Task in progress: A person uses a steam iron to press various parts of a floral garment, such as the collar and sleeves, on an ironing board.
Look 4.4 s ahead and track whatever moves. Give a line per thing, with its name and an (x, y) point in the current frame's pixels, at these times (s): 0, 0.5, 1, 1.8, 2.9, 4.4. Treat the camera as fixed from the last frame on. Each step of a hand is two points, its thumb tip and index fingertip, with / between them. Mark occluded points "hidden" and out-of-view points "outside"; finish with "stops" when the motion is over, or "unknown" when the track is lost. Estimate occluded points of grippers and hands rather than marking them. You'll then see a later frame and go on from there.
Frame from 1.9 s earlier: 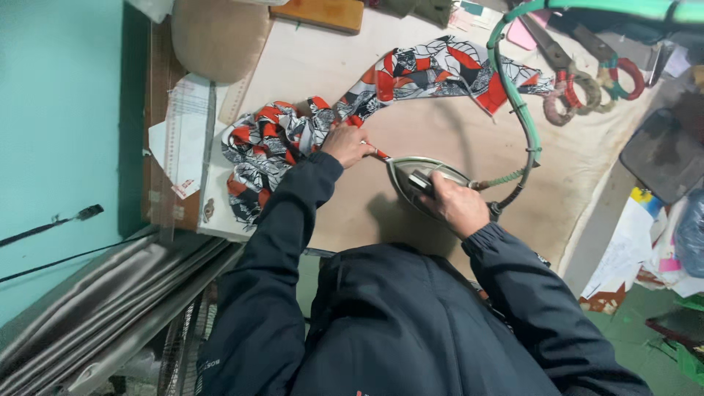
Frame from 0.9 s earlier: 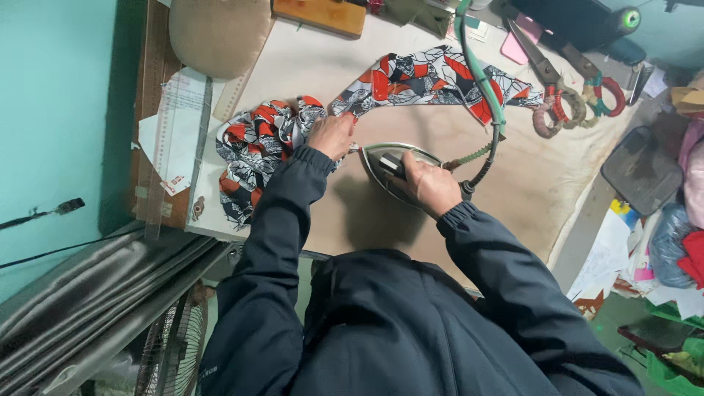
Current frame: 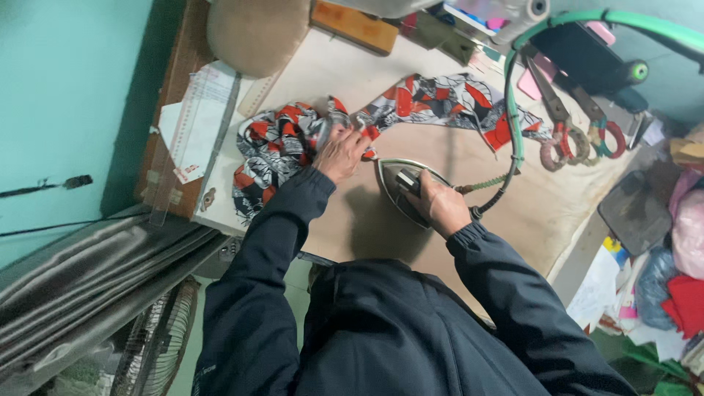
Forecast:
steam iron: (414, 190) (412, 185) (410, 183) (434, 210) (528, 246) (582, 243)
red, black and white floral garment: (328, 130) (326, 127) (324, 127) (327, 131) (348, 132) (357, 164)
left hand: (362, 151)/(365, 145) (366, 134)/(375, 131) (369, 142)/(370, 138) (363, 145)/(367, 138) (353, 154)/(359, 142) (421, 254)/(430, 237)
right hand: (407, 197)/(422, 186) (405, 191)/(425, 185) (404, 192)/(420, 181) (435, 225)/(446, 204) (534, 237)/(547, 237) (582, 255)/(616, 258)

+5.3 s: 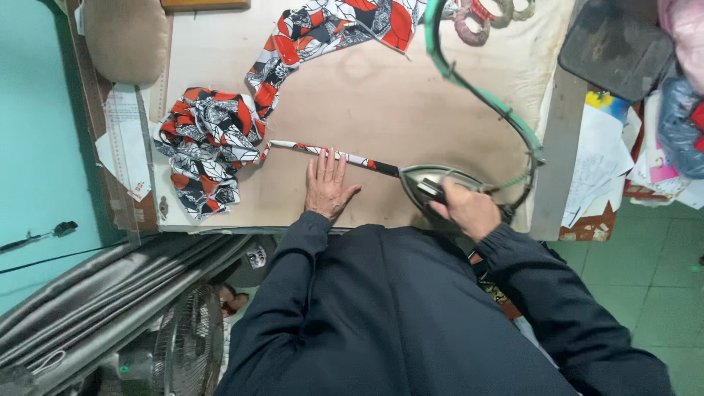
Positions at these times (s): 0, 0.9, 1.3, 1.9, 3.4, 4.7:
steam iron: (442, 196) (402, 192) (361, 173) (342, 166) (396, 180) (501, 221)
red, black and white floral garment: (236, 126) (233, 126) (230, 123) (226, 116) (239, 111) (239, 111)
wooden clapper block: (206, 3) (206, 3) (206, 3) (206, 3) (274, 72) (404, 157)
left hand: (361, 185)/(345, 155) (331, 176)/(321, 154) (318, 172)/(314, 153) (254, 143)/(257, 130) (264, 87)/(268, 57) (404, 173)/(423, 165)
right hand: (431, 205)/(446, 189) (395, 203)/(409, 188) (351, 183)/(366, 169) (340, 179)/(350, 161) (402, 184)/(397, 181) (492, 222)/(510, 221)

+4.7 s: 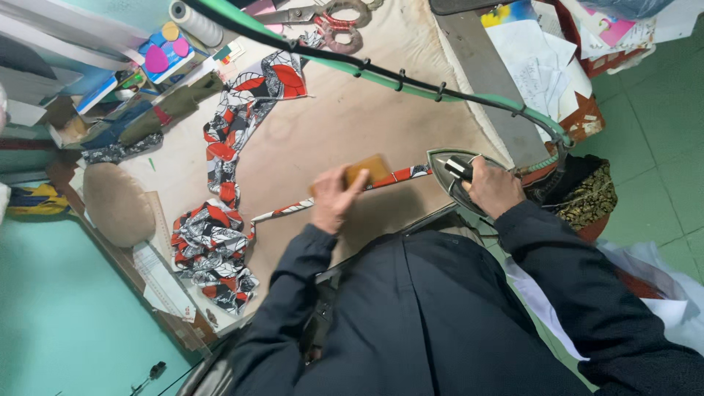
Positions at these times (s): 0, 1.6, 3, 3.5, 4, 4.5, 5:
steam iron: (468, 179) hidden (404, 41) stops
red, black and white floral garment: (220, 220) (220, 220) (237, 230) stops
wooden clapper block: (352, 177) (358, 135) stops
left hand: (358, 191)/(367, 176) (359, 139)/(367, 118) (290, 236)/(286, 231) (288, 237)/(285, 228) (318, 239)/(306, 224) (313, 239)/(298, 228) (294, 229)/(291, 226)

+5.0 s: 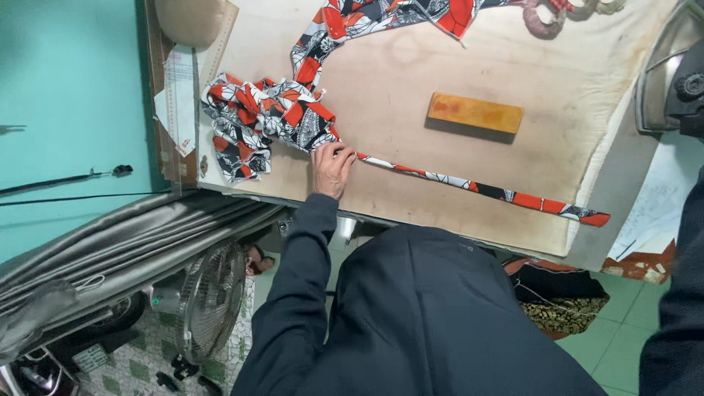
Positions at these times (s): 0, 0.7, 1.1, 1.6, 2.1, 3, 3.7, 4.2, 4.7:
steam iron: (675, 79) (440, 207) (394, 188) (344, 181) (317, 175) (303, 173) (319, 181) (353, 190) (321, 175)
left hand: (352, 154)/(351, 149) (351, 157)/(349, 155) (349, 157)/(346, 152) (343, 156)/(343, 152) (334, 154)/(331, 141) (319, 156)/(323, 144) (327, 155)/(323, 143) (323, 154)/(323, 143) (314, 154)/(316, 143)

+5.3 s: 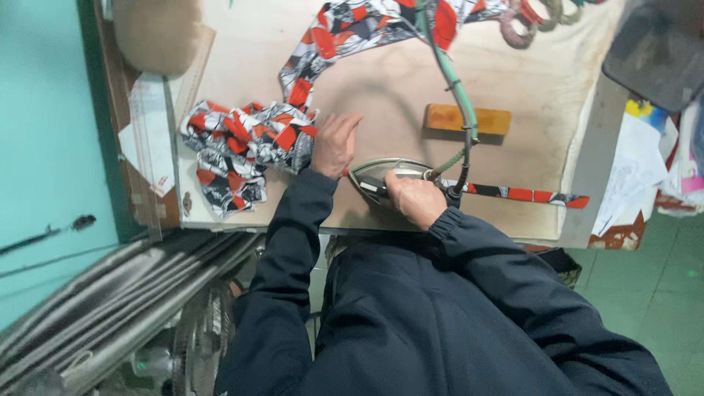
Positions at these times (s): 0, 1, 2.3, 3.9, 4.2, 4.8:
steam iron: (394, 185) (505, 199) (523, 211) (635, 63) (651, 67) (651, 67)
red, black and white floral garment: (269, 130) (269, 130) (269, 130) (269, 130) (290, 126) (301, 134)
wooden clapper block: (469, 120) (436, 135) (437, 178) (342, 126) (247, 43) (238, 45)
left hand: (353, 126)/(362, 116) (423, 142)/(452, 128) (427, 191)/(445, 178) (337, 136)/(333, 111) (257, 59)/(247, 27) (292, 160)/(283, 138)
right hand: (389, 202)/(395, 188) (487, 216)/(503, 203) (503, 213)/(519, 212) (632, 46)/(630, 74) (446, 166)/(454, 152) (461, 129)/(465, 131)

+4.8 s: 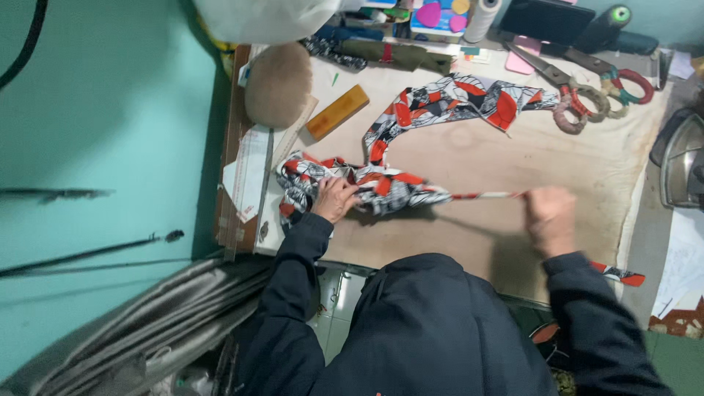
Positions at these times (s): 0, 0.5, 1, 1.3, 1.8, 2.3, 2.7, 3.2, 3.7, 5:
red, black and white floral garment: (372, 185) (412, 150) (346, 104) (268, 81) (347, 158) (407, 210) (402, 211) (396, 211) (401, 251) (416, 197)
left hand: (364, 205)/(358, 186) (389, 162)/(397, 167) (292, 94)/(296, 80) (38, 158)/outside (223, 152)/(216, 142) (347, 194)/(344, 183) (341, 153)/(339, 143) (448, 233)/(451, 212) (427, 266)/(429, 258) (346, 182)/(343, 165)
right hand: (522, 198)/(525, 199) (584, 67)/(573, 62) (377, 256)/(366, 198) (398, 188)/(376, 177) (570, 176)/(571, 165) (531, 259)/(530, 247) (517, 271)/(518, 260) (519, 273)/(520, 262) (572, 297)/(562, 278) (556, 241)/(559, 237)

